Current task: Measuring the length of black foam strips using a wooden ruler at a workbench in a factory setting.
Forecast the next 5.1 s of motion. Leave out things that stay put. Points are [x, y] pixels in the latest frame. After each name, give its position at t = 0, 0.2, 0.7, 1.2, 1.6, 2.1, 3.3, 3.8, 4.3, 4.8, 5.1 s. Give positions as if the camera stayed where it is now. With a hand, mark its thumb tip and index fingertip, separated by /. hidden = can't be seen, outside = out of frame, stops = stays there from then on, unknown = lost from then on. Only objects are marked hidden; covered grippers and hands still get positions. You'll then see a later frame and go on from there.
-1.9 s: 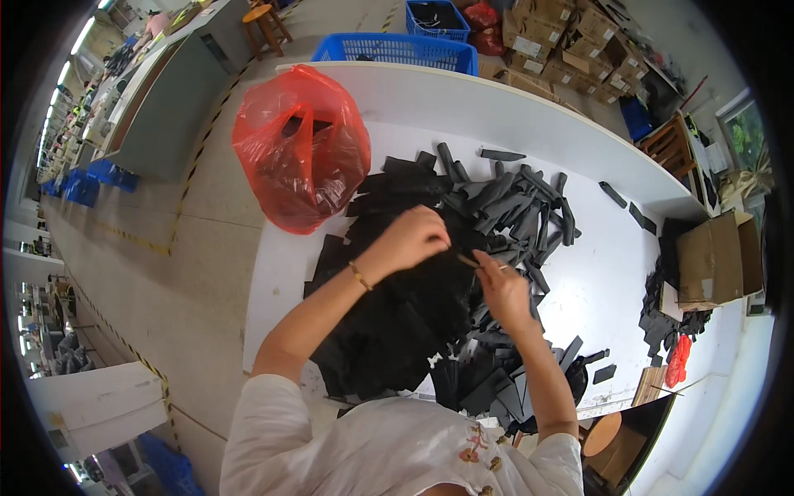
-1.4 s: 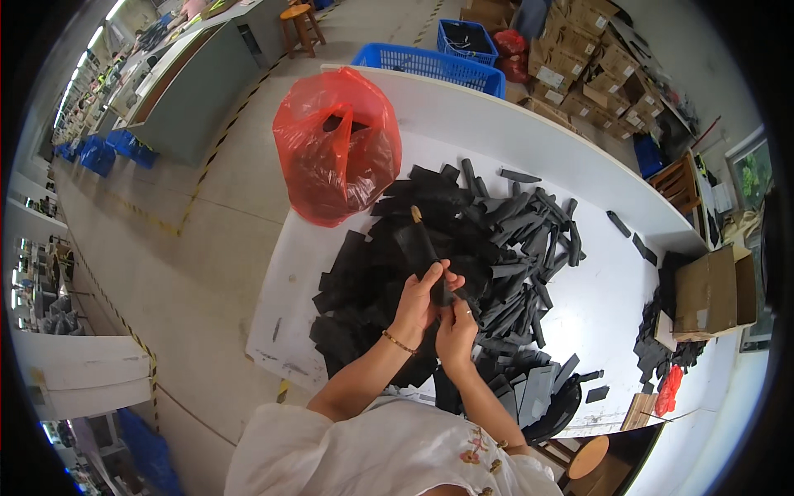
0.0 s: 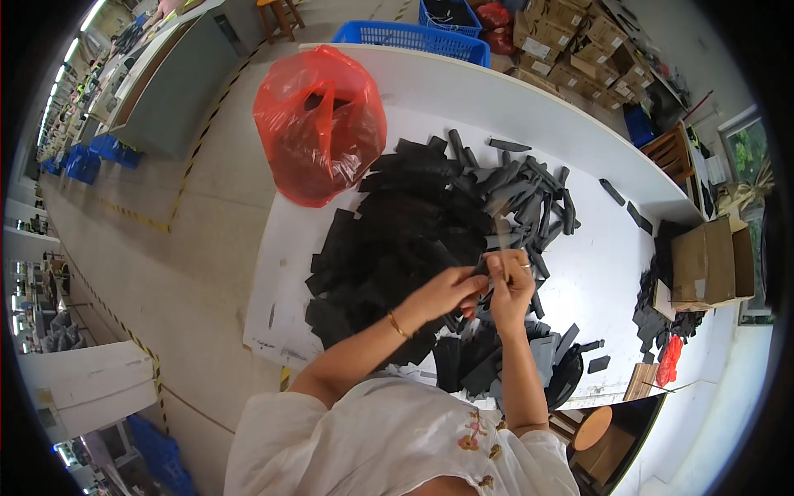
wooden ruler stick: [502, 238] [603, 216] [511, 191] [503, 200] [480, 201] [446, 229] [516, 211] [575, 193] [506, 199] [508, 214] [512, 224]
black fabric strip: [481, 273] [515, 257] hidden hidden hidden hidden hidden hidden hidden hidden hidden
black fabric strip: hidden hidden [449, 169] [464, 171] [493, 203] [443, 229] [486, 266] [552, 172] hidden hidden hidden
black fabric strip: hidden hidden hidden hidden hidden hidden hidden hidden [452, 170] [461, 177] [459, 194]
left hand: [486, 284]/[483, 292] [496, 283]/[492, 302] [447, 162]/[445, 160] [457, 166]/[457, 163] [493, 218]/[494, 212] [441, 219]/[450, 222] [488, 273]/[486, 283] [468, 198]/[468, 200] [451, 163]/[447, 158] [451, 179]/[448, 172] [448, 198]/[443, 190]
right hand: [499, 258]/[496, 258] [548, 219]/[538, 225] [532, 219]/[537, 219] [533, 229]/[534, 222] [501, 246]/[503, 231] [457, 278]/[460, 267] [502, 245]/[503, 252] [569, 186]/[572, 190] [533, 227]/[534, 222] [540, 243]/[542, 236] [544, 258]/[546, 249]

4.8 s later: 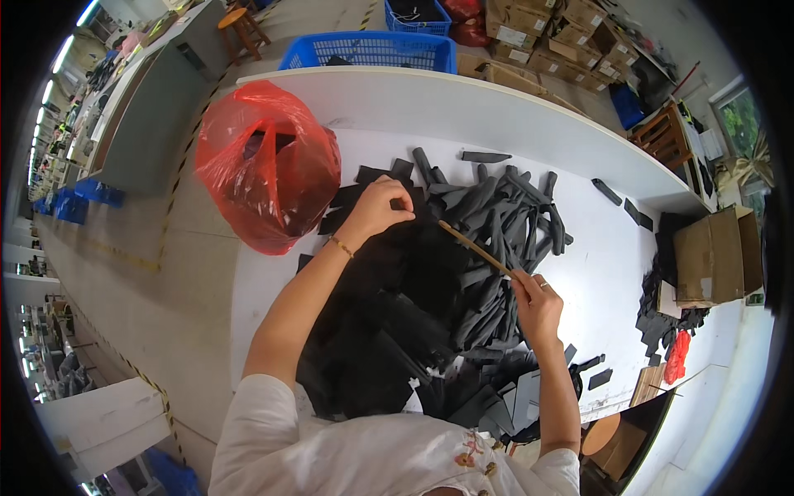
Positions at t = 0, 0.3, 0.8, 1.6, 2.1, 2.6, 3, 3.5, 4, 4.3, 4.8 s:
wooden ruler stick: [478, 250] [481, 266] [476, 296] [411, 300] [394, 294] [411, 399] [436, 369] [383, 257] [448, 248] [609, 225] [489, 277]
black fabric strip: [419, 211] [416, 237] [413, 255] [424, 308] [384, 296] [349, 294] [395, 321] [405, 298] [421, 311] [506, 296] [411, 359]
left hand: [409, 215]/[404, 207] [404, 244]/[396, 235] [392, 265]/[401, 238] [443, 327]/[468, 307] [394, 295]/[406, 292] [331, 247]/[353, 252] [356, 278]/[364, 266] [360, 280]/[368, 272] [437, 294]/[436, 293] [429, 359]/[432, 374] [410, 321]/[417, 315]
right hand: [517, 280]/[519, 272] [521, 301]/[523, 291] [520, 328]/[521, 319] [457, 331]/[457, 320] [418, 343]/[417, 331] [439, 420]/[439, 417] [458, 402]/[462, 399] [428, 280]/[431, 272] [444, 285]/[444, 283] [533, 243]/[528, 244] [444, 337]/[449, 333]

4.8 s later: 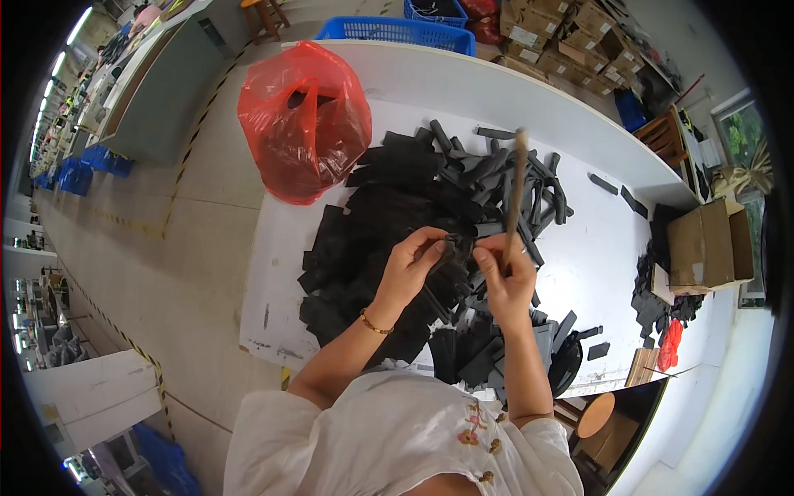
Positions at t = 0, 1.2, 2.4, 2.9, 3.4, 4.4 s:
wooden ruler stick: [515, 198] [551, 190] [486, 195] [480, 210] [479, 222] [434, 247]
black fabric strip: hidden hidden [438, 167] [434, 186] [435, 196] [429, 225]
left hand: [444, 244]/[449, 240] [449, 294]/[448, 312] [433, 160]/[434, 154] [432, 178]/[432, 174] [432, 189]/[430, 184] [428, 208]/[436, 213]
right hand: [476, 251]/[481, 247] [497, 212]/[500, 221] [516, 225]/[515, 218] [517, 242]/[516, 233] [517, 252]/[517, 242] [443, 283]/[446, 282]

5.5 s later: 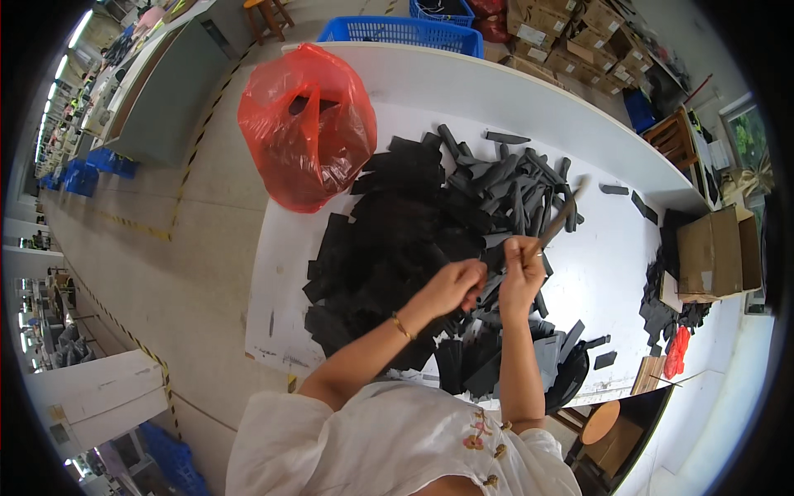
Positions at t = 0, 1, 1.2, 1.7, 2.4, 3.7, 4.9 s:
wooden ruler stick: [561, 215] [487, 207] [478, 208] [438, 236] [437, 288] [627, 166] [451, 215]
black fabric strip: hidden [431, 184] [431, 190] [438, 237] [421, 245] [559, 204] hidden
left hand: [483, 267]/[482, 284] [419, 180]/[418, 174] [425, 189]/[425, 184] [429, 210]/[428, 186] [420, 212]/[429, 228] [464, 263]/[459, 287] [451, 210]/[438, 183]
right hand: [511, 241]/[507, 247] [526, 227]/[528, 216] [520, 234]/[517, 221] [461, 271]/[458, 257] [451, 331]/[450, 331] [586, 175]/[578, 177] [474, 245]/[471, 230]

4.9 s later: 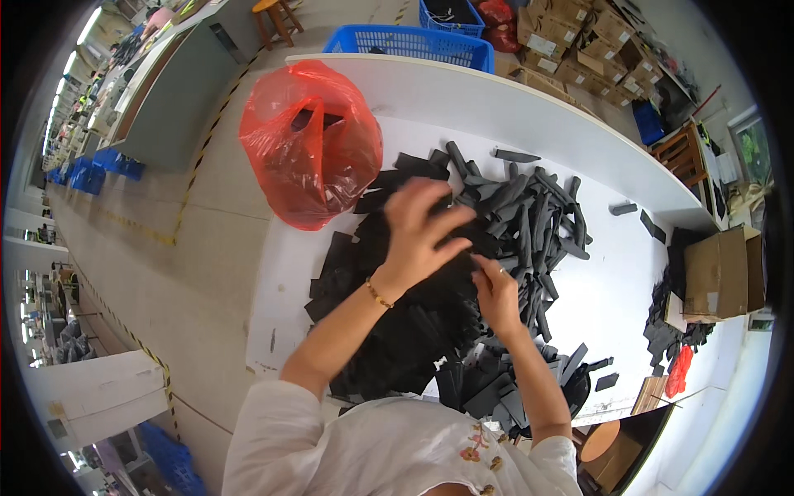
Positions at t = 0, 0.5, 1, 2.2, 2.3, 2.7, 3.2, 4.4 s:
wooden ruler stick: [454, 242] [425, 280] [433, 261] [418, 406] [456, 366] [544, 259] [648, 202] [469, 240]
black fabric strip: [457, 242] [426, 275] [429, 269] [391, 283] [410, 286] [453, 322] [552, 243] hidden
left hand: [454, 240]/[442, 212] [409, 239]/[421, 242] [424, 250]/[437, 255] [359, 217]/[378, 223] [364, 218]/[382, 225] [365, 230]/[381, 228] [443, 328]/[437, 347] [426, 267]/[440, 268]
right hand: [478, 273]/[474, 257] [445, 316]/[448, 311] [446, 312]/[450, 307] [451, 422]/[454, 422] [452, 402]/[465, 389] [491, 319]/[487, 322] [600, 220]/[587, 224] [457, 293]/[456, 289]

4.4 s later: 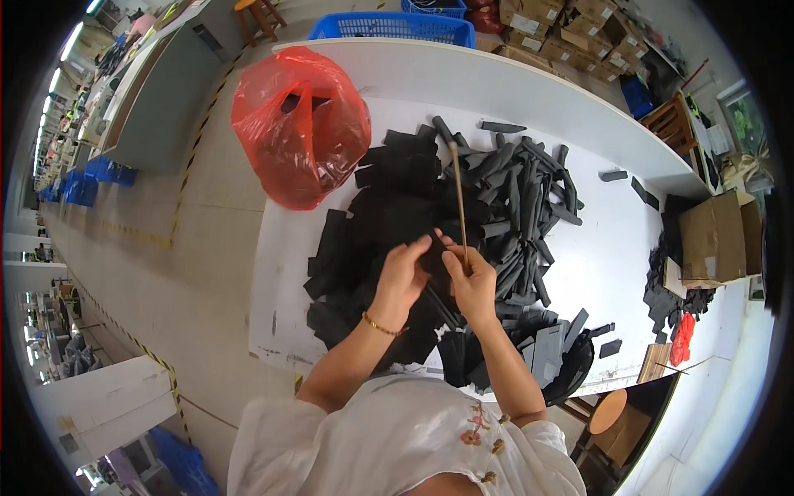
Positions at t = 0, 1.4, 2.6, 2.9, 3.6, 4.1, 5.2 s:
wooden ruler stick: [460, 203] [453, 274] [423, 306] [444, 309] [447, 333] [446, 378] [508, 223]
black fabric strip: [435, 258] [384, 221] [403, 266] [424, 269] [442, 272] [390, 217] [439, 285]
left hand: [420, 232]/[434, 233] [388, 212]/[396, 210] [407, 242]/[415, 241] [393, 232]/[416, 226] [357, 223]/[392, 228] [360, 178]/[372, 183] [436, 260]/[442, 264]
right hand: [452, 255]/[451, 251] [486, 319]/[487, 309] [431, 349]/[435, 347] [454, 356]/[452, 358] [464, 369]/[469, 375] [474, 395]/[480, 397] [461, 278]/[464, 273]

